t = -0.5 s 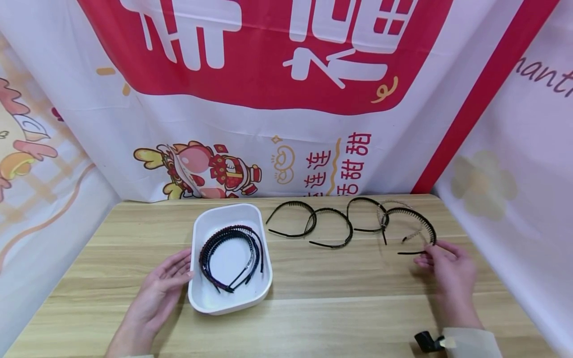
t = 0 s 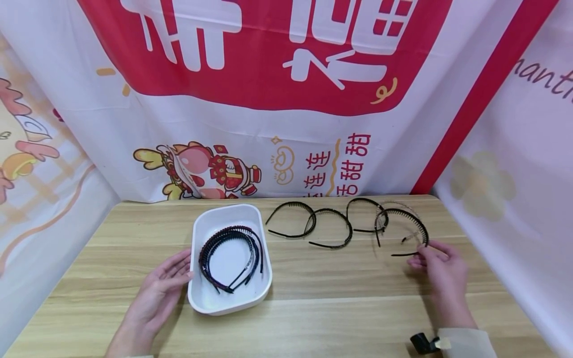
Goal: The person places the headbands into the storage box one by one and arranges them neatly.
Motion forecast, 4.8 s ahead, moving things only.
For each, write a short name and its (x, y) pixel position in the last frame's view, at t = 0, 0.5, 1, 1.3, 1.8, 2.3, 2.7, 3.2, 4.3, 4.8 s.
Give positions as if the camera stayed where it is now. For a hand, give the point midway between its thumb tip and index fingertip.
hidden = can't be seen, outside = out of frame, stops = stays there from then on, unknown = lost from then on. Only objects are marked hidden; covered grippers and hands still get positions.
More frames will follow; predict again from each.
black toothed headband: (402, 231) (396, 232) (388, 232) (373, 230) (341, 231) (313, 231) (290, 230) (257, 237) (231, 248) (230, 249)
right hand: (418, 244) (411, 244) (403, 243) (392, 239) (360, 235) (332, 232) (309, 230) (277, 232) (248, 239) (249, 239)

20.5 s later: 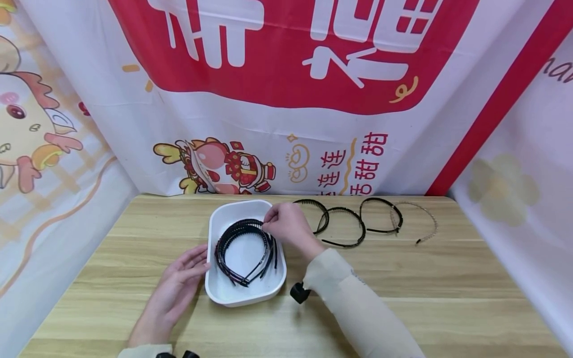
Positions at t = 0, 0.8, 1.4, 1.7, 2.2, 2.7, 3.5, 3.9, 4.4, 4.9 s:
right hand: (260, 226) (258, 227) (258, 228) (256, 226) (257, 226) (257, 225) (258, 226) (259, 226) (272, 222) (323, 220)

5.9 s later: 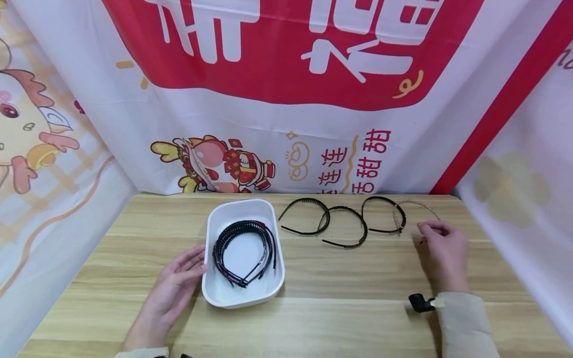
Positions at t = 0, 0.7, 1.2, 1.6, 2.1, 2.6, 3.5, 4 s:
thin gold headband: (417, 221) (417, 221) (419, 221) (419, 220) (417, 221) (415, 217) (408, 209) (395, 206)
right hand: (415, 224) (430, 234) (426, 234) (429, 234) (425, 233) (425, 227) (422, 220) (412, 217)

